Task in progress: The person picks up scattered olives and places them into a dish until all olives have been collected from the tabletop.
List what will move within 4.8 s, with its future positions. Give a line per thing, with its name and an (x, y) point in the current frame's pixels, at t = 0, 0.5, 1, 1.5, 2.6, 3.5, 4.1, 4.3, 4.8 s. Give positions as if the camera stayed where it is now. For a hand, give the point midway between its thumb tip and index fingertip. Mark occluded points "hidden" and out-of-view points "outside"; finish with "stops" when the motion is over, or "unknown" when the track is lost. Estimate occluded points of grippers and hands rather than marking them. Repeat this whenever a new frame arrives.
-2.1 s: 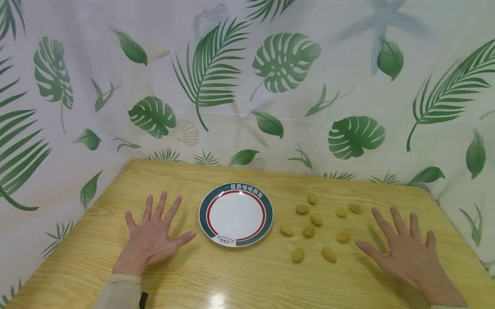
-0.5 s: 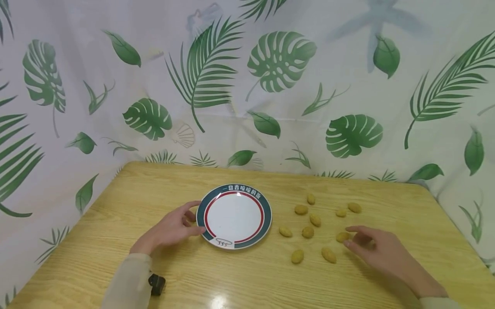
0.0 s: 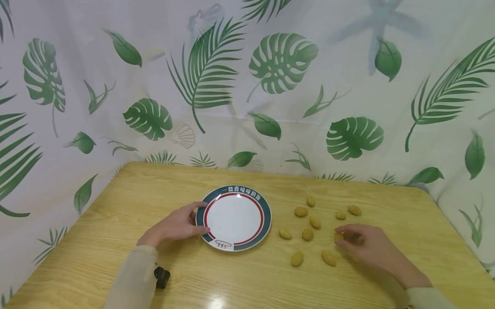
yellow olive: (339, 238) (339, 238) (335, 232) (324, 225) (284, 215) (249, 214) (235, 215) stops
right hand: (335, 231) (336, 231) (333, 224) (322, 218) (287, 210) (254, 211) (242, 211) stops

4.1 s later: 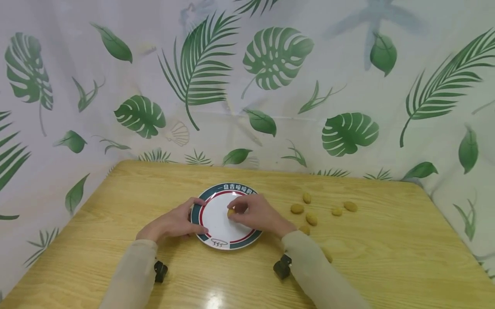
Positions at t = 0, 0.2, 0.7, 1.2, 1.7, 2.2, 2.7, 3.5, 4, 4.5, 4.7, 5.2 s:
right hand: (238, 209) (237, 209) (235, 210) (240, 210) (255, 206) (267, 203) (281, 203) (299, 205) (311, 207) (313, 213) stops

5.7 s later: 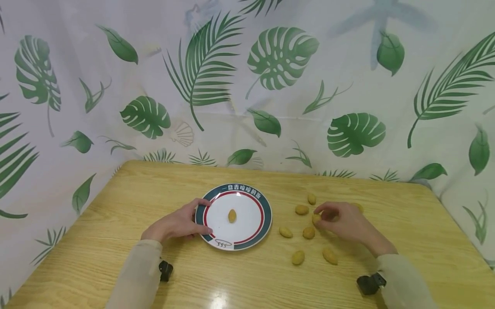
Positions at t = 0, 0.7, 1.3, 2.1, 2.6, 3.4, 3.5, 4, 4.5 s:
yellow olive: (316, 219) (308, 213) (290, 212) (264, 213) (250, 218) (240, 226) stops
right hand: (317, 213) (310, 209) (294, 208) (268, 210) (256, 214) (247, 224) (247, 224) (246, 222) (251, 218)

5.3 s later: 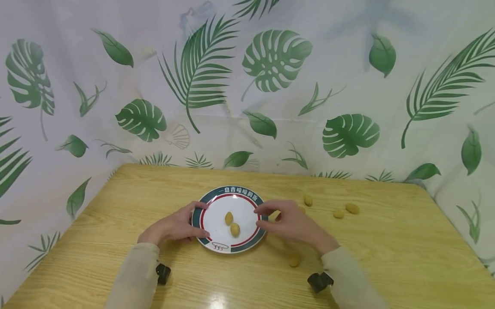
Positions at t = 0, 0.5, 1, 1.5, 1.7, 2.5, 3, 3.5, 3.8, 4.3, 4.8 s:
yellow olive: (305, 235) (305, 235) (305, 235) (305, 235) (305, 235) (305, 235) (304, 235) (304, 234) (301, 231) (286, 222) (275, 220)
right hand: (263, 214) (276, 212) (289, 214) (300, 215) (304, 217) (309, 225) (304, 226) (304, 227) (302, 223) (289, 216) (277, 215)

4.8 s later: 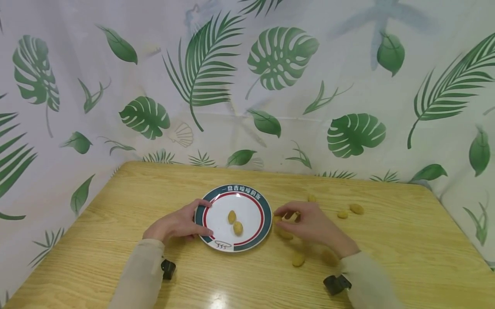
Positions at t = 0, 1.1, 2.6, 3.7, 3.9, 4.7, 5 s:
yellow olive: (278, 220) (249, 217) (242, 216) stops
right hand: (281, 214) (255, 213) (251, 212) (274, 208) (282, 208) (306, 207) (309, 206)

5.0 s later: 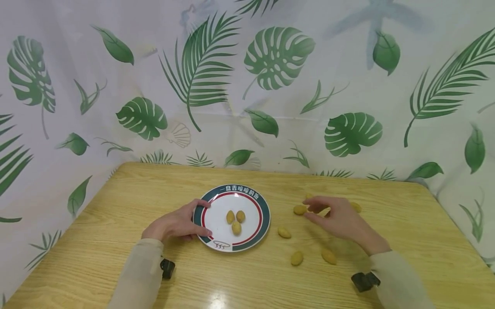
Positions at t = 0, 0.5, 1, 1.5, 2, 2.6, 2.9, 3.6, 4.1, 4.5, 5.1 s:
yellow olive: (300, 209) (300, 209) (299, 208) (298, 208) (287, 208) (273, 211) (267, 214) (251, 222) stops
right hand: (307, 205) (305, 204) (300, 203) (299, 204) (290, 204) (276, 207) (270, 210) (256, 218) (254, 219) (255, 218) (267, 211)

